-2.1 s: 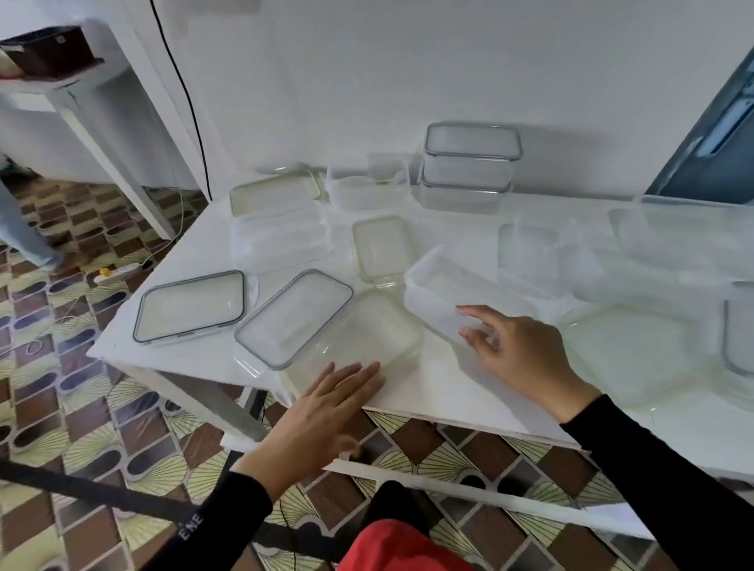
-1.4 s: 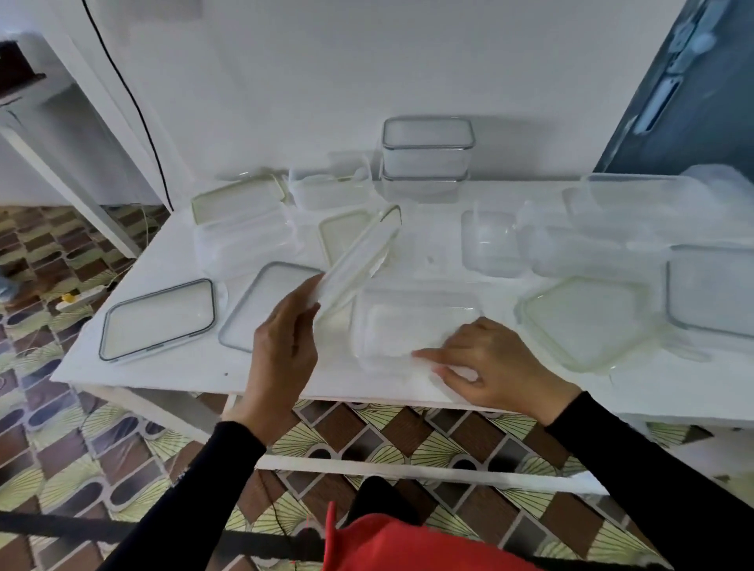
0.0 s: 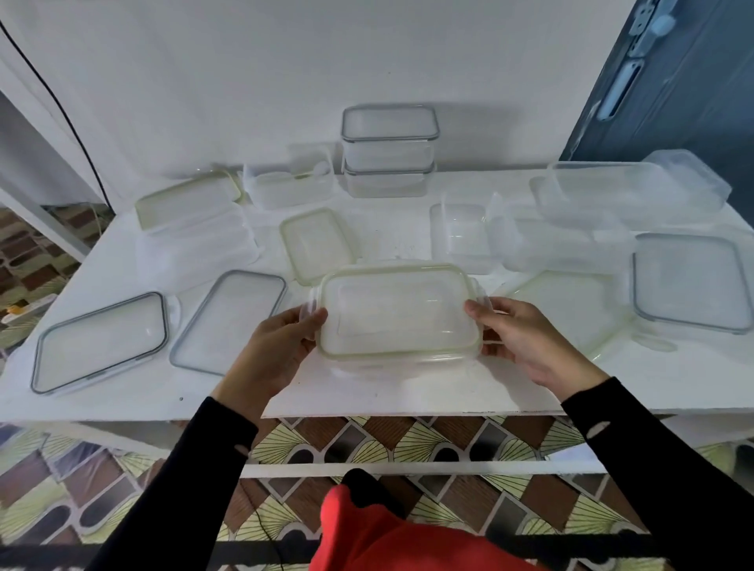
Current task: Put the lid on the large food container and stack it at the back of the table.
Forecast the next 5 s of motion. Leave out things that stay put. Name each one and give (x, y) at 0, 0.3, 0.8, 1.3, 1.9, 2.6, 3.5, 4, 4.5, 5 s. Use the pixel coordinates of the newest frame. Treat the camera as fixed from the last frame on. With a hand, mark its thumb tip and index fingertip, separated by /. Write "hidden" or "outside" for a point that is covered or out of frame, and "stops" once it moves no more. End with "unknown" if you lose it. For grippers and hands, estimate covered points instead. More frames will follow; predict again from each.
left hand: (323, 315)/(330, 311) (319, 322)/(323, 312) (323, 318)/(327, 307) (322, 313)/(316, 294) (326, 313)/(324, 306) (325, 310)/(323, 297) (322, 314)/(326, 305) (321, 311)/(321, 301) (369, 330)/(376, 312) (396, 371)/(389, 322)
right hand: (463, 303)/(464, 303) (460, 308)/(462, 307) (460, 307)/(464, 308) (462, 310)/(460, 303) (464, 319)/(466, 310) (470, 316)/(475, 323) (472, 345)/(470, 337) (469, 337)/(474, 332) (450, 336)/(440, 319) (430, 366)/(415, 335)

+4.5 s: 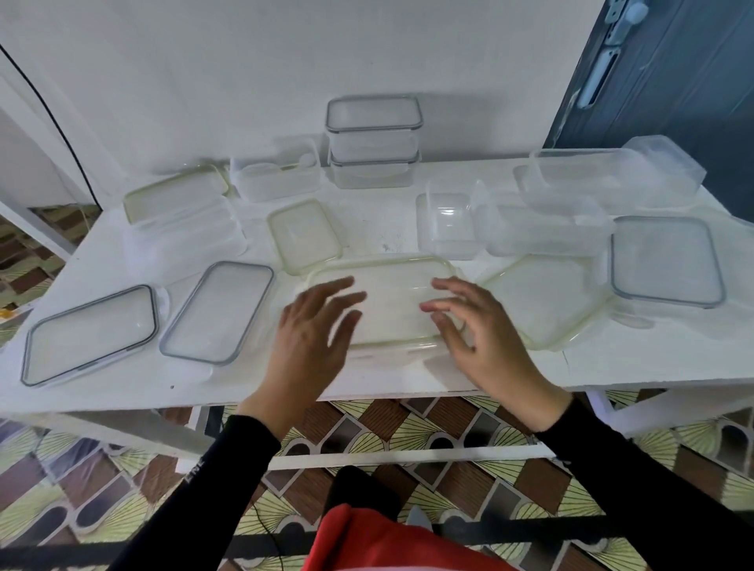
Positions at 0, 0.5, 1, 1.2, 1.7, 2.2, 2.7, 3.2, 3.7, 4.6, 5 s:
large clear food container: (383, 321) (383, 321) (383, 321) (383, 321) (382, 314) (393, 299) (395, 296) (393, 294) (393, 294) (391, 299) (379, 302)
large green-rimmed lid: (383, 304) (383, 302) (383, 301) (382, 299) (382, 301) (391, 287) (394, 282) (393, 281) (392, 280) (391, 283) (379, 287)
left hand: (355, 312)/(362, 296) (382, 352)/(374, 305) (383, 349)/(373, 307) (382, 347)/(373, 307) (382, 352)/(387, 315) (379, 304)/(379, 263) (418, 359)/(413, 300) (416, 354)/(397, 290) (376, 291)/(364, 255) (343, 277)/(349, 284) (337, 278)/(343, 280)
right hand: (433, 316)/(424, 301) (415, 346)/(400, 317) (412, 344)/(400, 318) (411, 344)/(399, 320) (394, 265)/(380, 261) (437, 301)/(439, 281) (428, 309)/(415, 279) (413, 347)/(398, 310) (403, 306)/(404, 311) (421, 269)/(441, 251) (406, 277)/(413, 285)

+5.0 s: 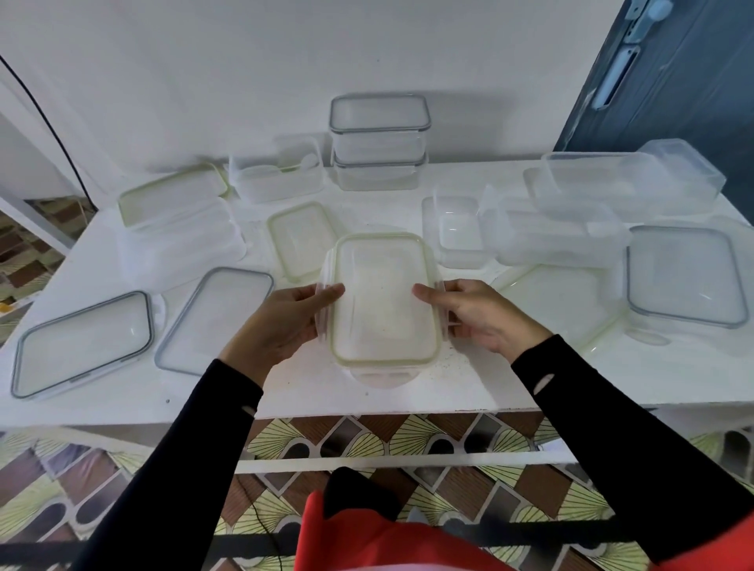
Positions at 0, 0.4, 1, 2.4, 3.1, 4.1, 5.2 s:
left hand: (340, 290)/(346, 291) (341, 299)/(343, 295) (347, 302)/(346, 299) (393, 382)/(391, 298) (399, 377)/(392, 298) (392, 354)/(382, 295) (404, 335)/(393, 288)
right hand: (412, 289)/(419, 296) (417, 295)/(417, 298) (415, 297)/(423, 295) (397, 373)/(388, 319) (379, 245)/(365, 240) (402, 346)/(401, 302) (449, 336)/(423, 310)

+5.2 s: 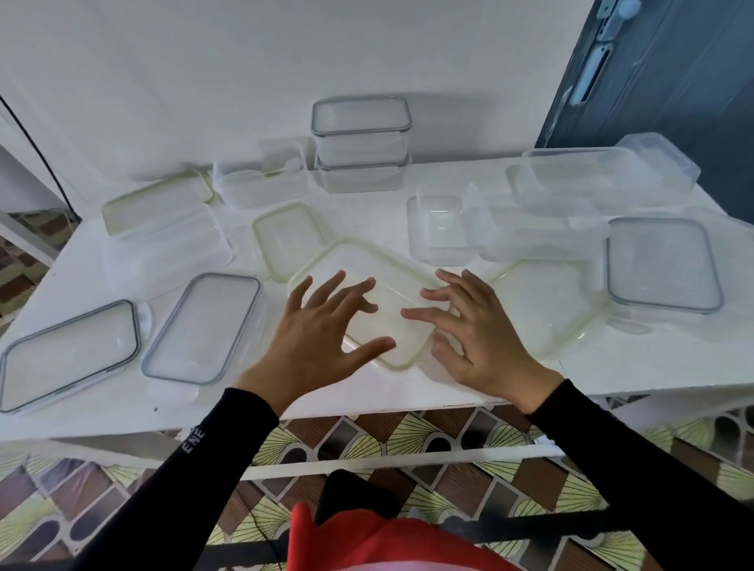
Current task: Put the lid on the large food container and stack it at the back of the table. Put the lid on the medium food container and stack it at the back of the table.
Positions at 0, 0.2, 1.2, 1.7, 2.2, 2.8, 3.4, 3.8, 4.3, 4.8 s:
large clear food container: (369, 316) (385, 312) (389, 308) (370, 311) (366, 315) (364, 312) (198, 157) (166, 97) (186, 121) (246, 162)
large green-rimmed lid: (369, 303) (385, 298) (387, 294) (368, 297) (364, 298) (363, 297) (188, 137) (153, 80) (178, 107) (243, 147)
medium clear food container: (260, 179) (260, 179) (260, 179) (260, 179) (260, 179) (260, 179) (245, 170) (237, 165) (229, 164) (289, 218)
small green-rimmed lid: hidden hidden hidden hidden hidden hidden hidden (268, 177) (265, 185) (330, 245)
left hand: (388, 332)/(377, 288) (367, 317)/(382, 292) (404, 365)/(389, 311) (272, 332)/(322, 299) (373, 354)/(359, 304) (309, 302)/(284, 292) (103, 157)/(118, 171) (84, 104)/(102, 123) (111, 120)/(130, 139) (195, 142)/(193, 162)
right hand: (433, 333)/(407, 308) (412, 363)/(401, 325) (421, 333)/(400, 310) (404, 330)/(394, 303) (386, 343)/(376, 306) (416, 299)/(423, 270) (321, 179)/(304, 172) (289, 189)/(286, 161) (303, 196)/(288, 180) (370, 273)/(339, 230)

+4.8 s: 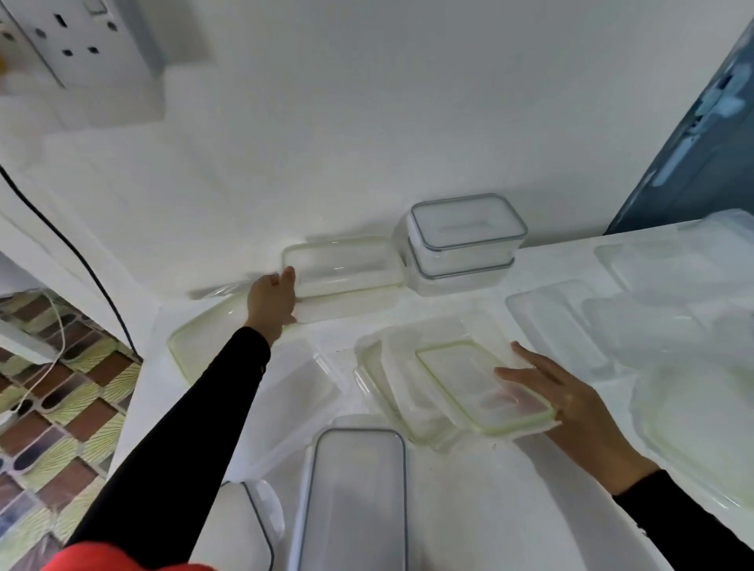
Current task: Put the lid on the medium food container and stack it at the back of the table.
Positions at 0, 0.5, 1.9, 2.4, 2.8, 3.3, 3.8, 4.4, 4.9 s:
large clear food container: (344, 280) (365, 281) stops
large green-rimmed lid: (342, 265) (365, 264) stops
medium clear food container: (448, 367) (483, 392) outside outside outside outside outside (643, 548) (622, 529)
medium grey-rimmed lid: (356, 503) (356, 503) (469, 489) (536, 498) (542, 477) (554, 468) stops
small green-rimmed lid: (483, 385) (516, 413) (497, 364) stops
left hand: (289, 266)/(292, 290) (362, 313)/(362, 299) outside/(455, 508) outside/(492, 482) (513, 532)/(487, 511) (520, 508)/(502, 492) (509, 502)/(494, 491) (514, 499)/(458, 462) (591, 523)/(560, 467)
right hand: (526, 409)/(498, 371) (554, 429)/(534, 393) (579, 393)/(541, 388) (616, 489)/(595, 433) (634, 487)/(615, 442) (643, 472)/(623, 449) (664, 495)/(635, 474) (640, 478)/(635, 467) (634, 501)/(589, 461)

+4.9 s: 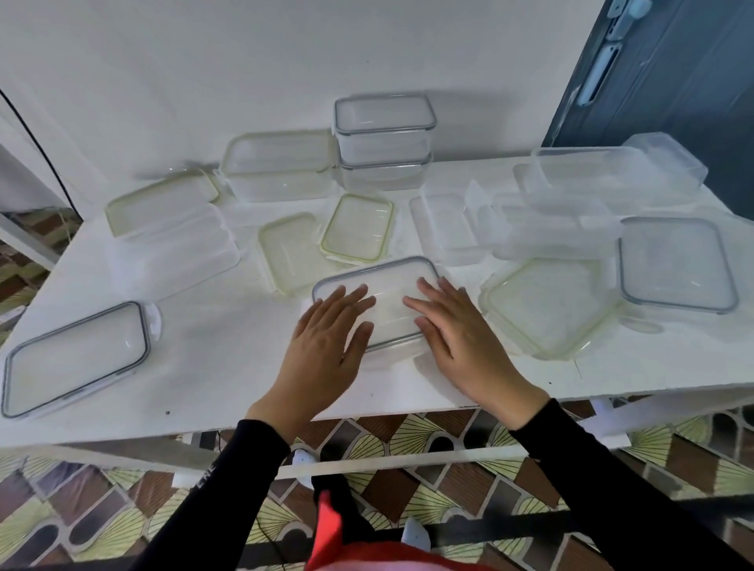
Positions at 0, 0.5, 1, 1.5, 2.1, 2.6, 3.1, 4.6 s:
medium grey-rimmed lid: (378, 304) (384, 309) (383, 311) (380, 309) (381, 308) (389, 317) (388, 315) (389, 307)
left hand: (371, 326)/(374, 298) (340, 321)/(336, 295) (376, 363)/(369, 313) (379, 357)/(370, 315) (379, 355)/(371, 314) (365, 344)/(368, 306) (395, 385)/(384, 323) (368, 351)/(346, 314)
right hand: (417, 320)/(405, 301) (418, 351)/(411, 308) (403, 360)/(390, 321) (402, 351)/(390, 321) (404, 325)/(391, 310) (416, 360)/(404, 327) (403, 377)/(391, 335) (404, 352)/(400, 320)

